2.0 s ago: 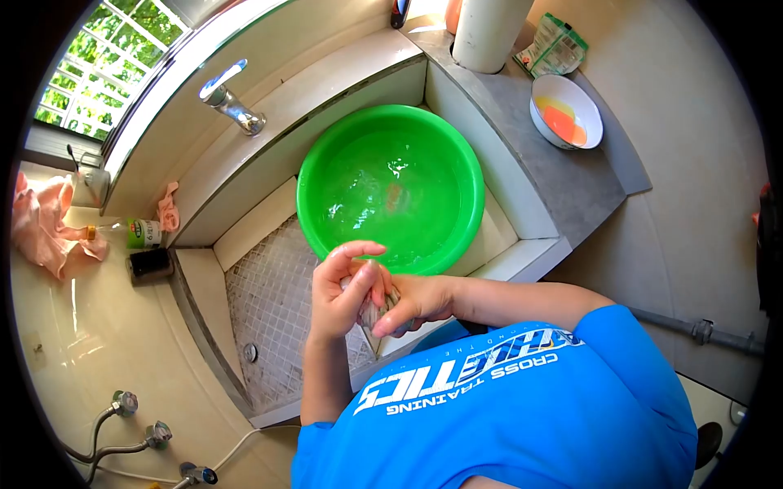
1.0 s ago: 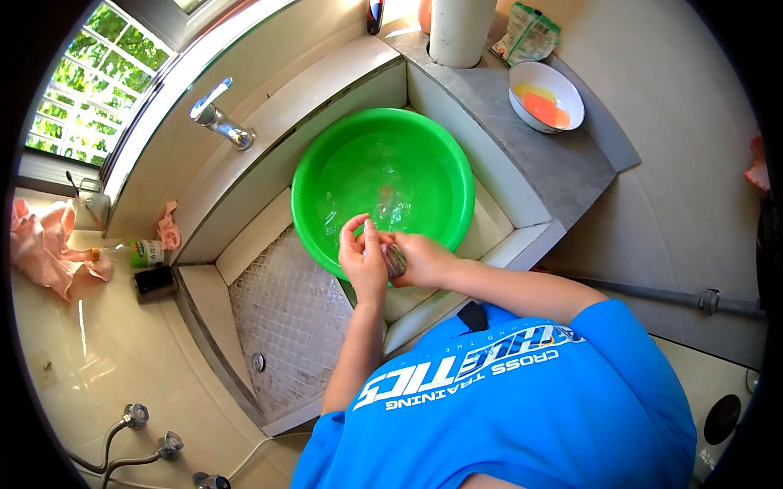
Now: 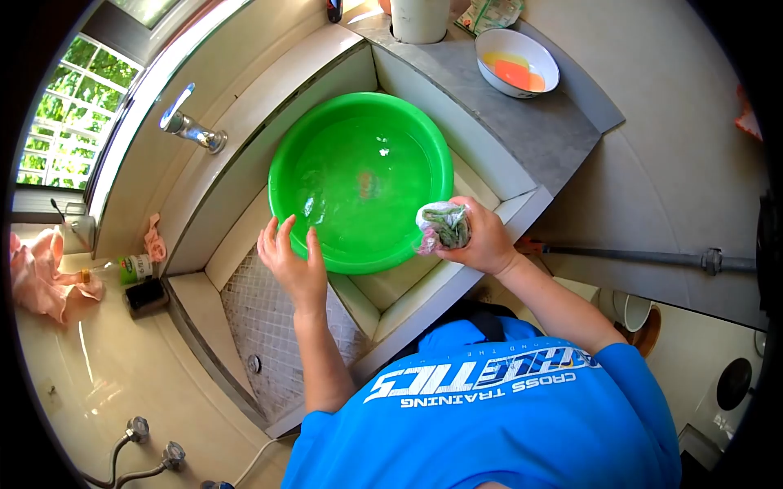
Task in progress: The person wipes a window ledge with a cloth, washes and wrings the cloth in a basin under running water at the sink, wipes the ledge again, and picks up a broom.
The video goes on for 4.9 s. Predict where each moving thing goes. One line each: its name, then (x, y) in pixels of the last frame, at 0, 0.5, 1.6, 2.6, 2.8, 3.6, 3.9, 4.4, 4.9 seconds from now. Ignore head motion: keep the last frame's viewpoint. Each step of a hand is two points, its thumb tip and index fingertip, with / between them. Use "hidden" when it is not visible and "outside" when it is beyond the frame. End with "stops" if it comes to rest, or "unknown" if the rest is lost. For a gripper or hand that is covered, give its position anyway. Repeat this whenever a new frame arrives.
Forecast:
white cloth with green trim: (442, 227) (508, 282) (653, 324) (668, 408) (668, 413) (682, 416) (683, 452) (679, 431) (657, 463)
left hand: (310, 230)/(293, 219) (521, 303)/(500, 258) (630, 331)/(642, 329) (672, 403)/(673, 398) (677, 407)/(674, 406) (684, 412)/(686, 411) (686, 413)/(687, 412) (679, 431)/(678, 431) (663, 461)/(662, 468)
right hand: (436, 248)/(451, 203) (493, 304)/(510, 259) (662, 329)/(658, 311) (667, 419)/(666, 413) (664, 427)/(663, 423) (685, 417)/(683, 416) (687, 446)/(682, 457) (674, 431)/(678, 436) (661, 458)/(655, 465)

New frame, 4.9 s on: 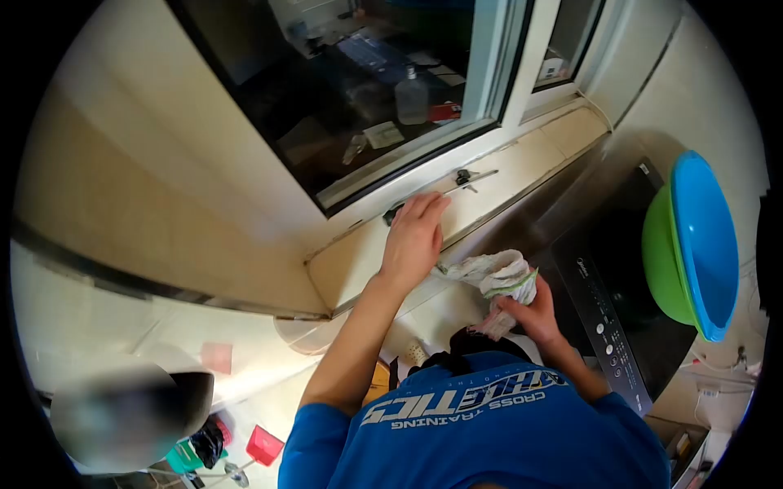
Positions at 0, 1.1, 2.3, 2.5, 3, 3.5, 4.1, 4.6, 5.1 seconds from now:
white cloth with green trim: (502, 276) (377, 252) (576, 117) (578, 115) (579, 114) (528, 93) (526, 94) (531, 73) (456, 160)
black-handled screwdriver: (428, 198) (317, 316) (392, 225) (392, 225) hidden hidden hidden hidden (381, 272)
small keys with black head: (464, 178) (342, 273) hidden hidden hidden hidden hidden hidden (397, 250)
left hand: (434, 227)/(446, 203) (342, 278)/(335, 279) (401, 230)/(401, 215) (400, 228)/(400, 214) (402, 227)/(401, 215) (407, 226)/(405, 214) (388, 242)/(383, 224) (388, 237)/(386, 219) (400, 264)/(397, 252)
right hand: (498, 305)/(503, 268) (396, 276)/(381, 228) (581, 121)/(584, 105) (584, 119)/(588, 106) (581, 103)/(587, 104) (530, 98)/(538, 92) (522, 93)/(535, 83) (541, 78)/(552, 61) (473, 161)/(465, 141)

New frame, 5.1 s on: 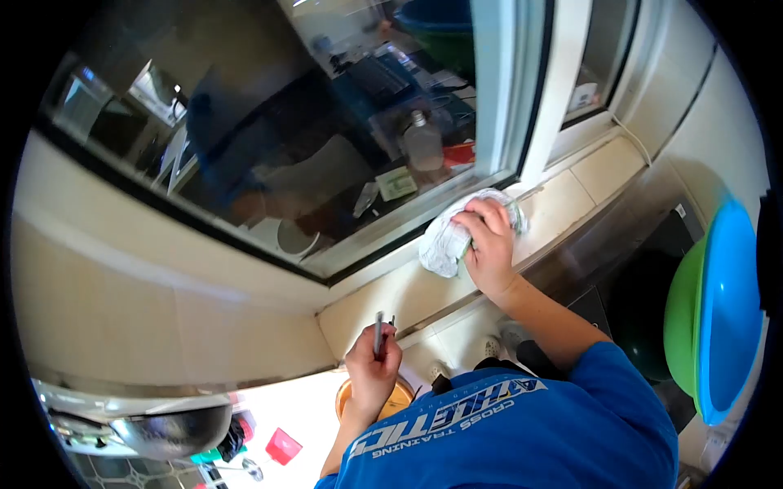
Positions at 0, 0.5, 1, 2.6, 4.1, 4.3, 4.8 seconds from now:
white cloth with green trim: (455, 235) (352, 301) (164, 258) hidden (344, 330) (382, 308) (355, 326)
black-handled screwdriver: (378, 339) (327, 410) (331, 418) hidden (312, 434) (311, 440) (326, 406)
small keys with black head: (391, 324) (346, 385) (341, 394) hidden (324, 405) (321, 412) (347, 379)
left hand: (391, 339)/(388, 330) (348, 396)/(345, 391) (348, 408)/(344, 405) unknown
right hand: (476, 232)/(465, 215) (347, 311)/(328, 300) (166, 215)/(122, 203) unknown

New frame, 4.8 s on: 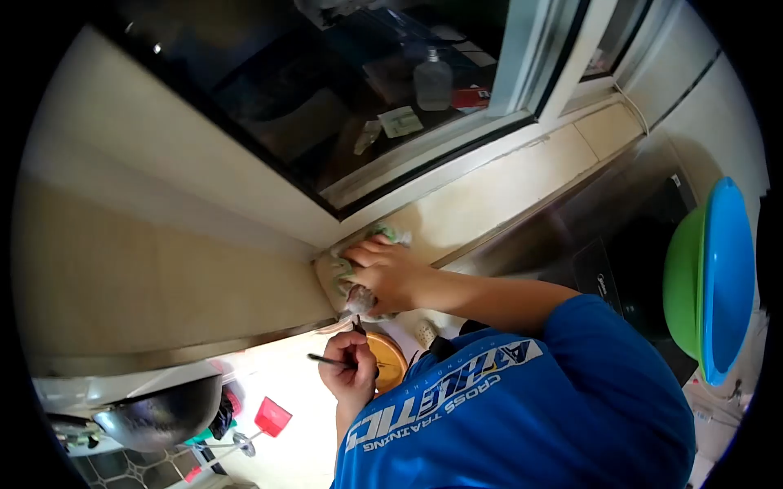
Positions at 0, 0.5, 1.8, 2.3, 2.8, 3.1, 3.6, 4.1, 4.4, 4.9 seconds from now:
white cloth with green trim: (362, 269) (566, 162) (615, 128) hidden (700, 59) (693, 69) (660, 72) (574, 111) (338, 380) (302, 337)
black-handled screwdriver: (336, 362) (427, 273) (422, 222) (464, 208) (461, 208) (460, 208) (418, 219) (405, 231) stops
small keys with black head: (358, 328) hidden hidden hidden hidden hidden (445, 194) stops
left hand: (360, 343)/(357, 340) (431, 276)/(431, 258) (432, 218)/(426, 197) (467, 222)/(465, 203) unknown
right hand: (368, 311)/(346, 279) (548, 154)/(561, 140) (610, 111)/(619, 116) unknown

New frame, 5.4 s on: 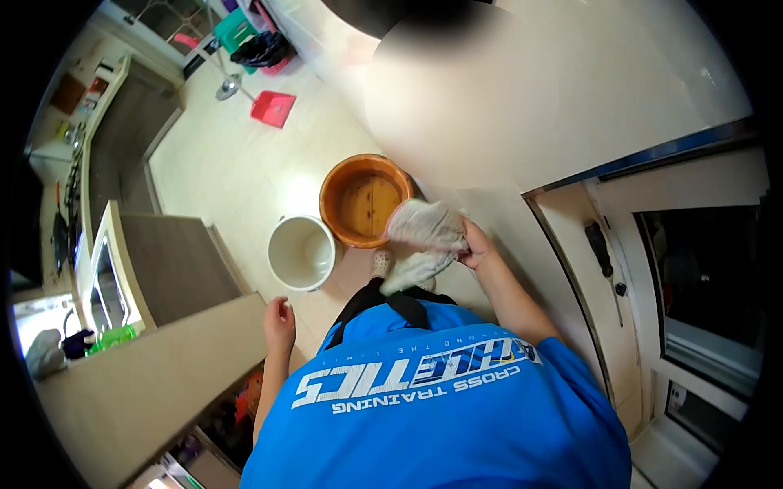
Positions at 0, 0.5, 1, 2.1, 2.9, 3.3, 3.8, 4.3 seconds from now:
white cloth with green trim: (423, 240) (419, 226) (341, 252) (264, 362) (253, 461) outside (218, 480) (218, 480)
left hand: (289, 307)/(285, 299) (295, 361)/(290, 358) (265, 375)/(264, 373) (347, 435)/(351, 436) (335, 457)/(340, 454) outside outside outside
right hand: (451, 214)/(438, 219) (420, 215)/(395, 216) (296, 262)/(288, 269) (232, 406)/(243, 405) outside outside outside (207, 486)/(203, 483)

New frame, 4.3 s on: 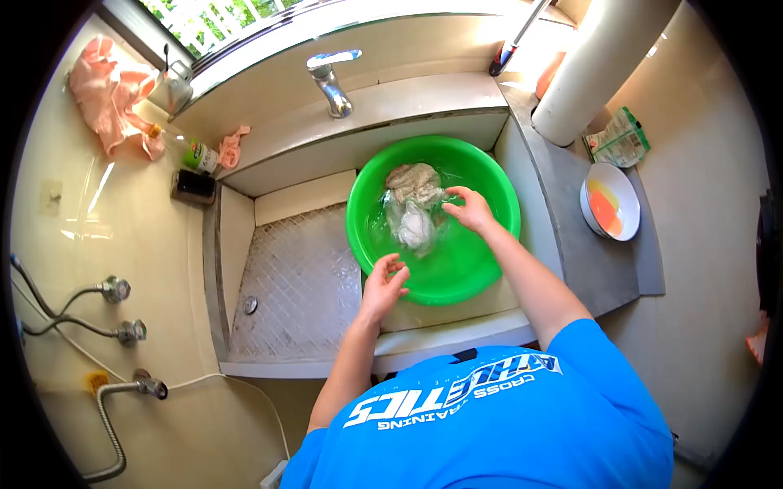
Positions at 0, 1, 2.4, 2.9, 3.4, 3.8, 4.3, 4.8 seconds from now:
white cloth with green trim: (414, 204) (432, 232) (437, 231) (434, 224) (434, 206) (423, 237) (413, 233) (396, 226)
left hand: (405, 267)/(396, 253) (409, 221)/(407, 215) (437, 245)/(425, 223) (442, 253)/(431, 221) (430, 219)/(415, 177) (421, 203)/(425, 201) (423, 218)/(432, 195) (428, 209)/(418, 210)
right hand: (440, 212)/(444, 195) (451, 206)/(453, 206) (440, 213)/(440, 205) (432, 228)/(441, 223) (476, 173)/(450, 180) (440, 214)/(414, 216) (409, 242)/(402, 236) (395, 241)/(397, 227)

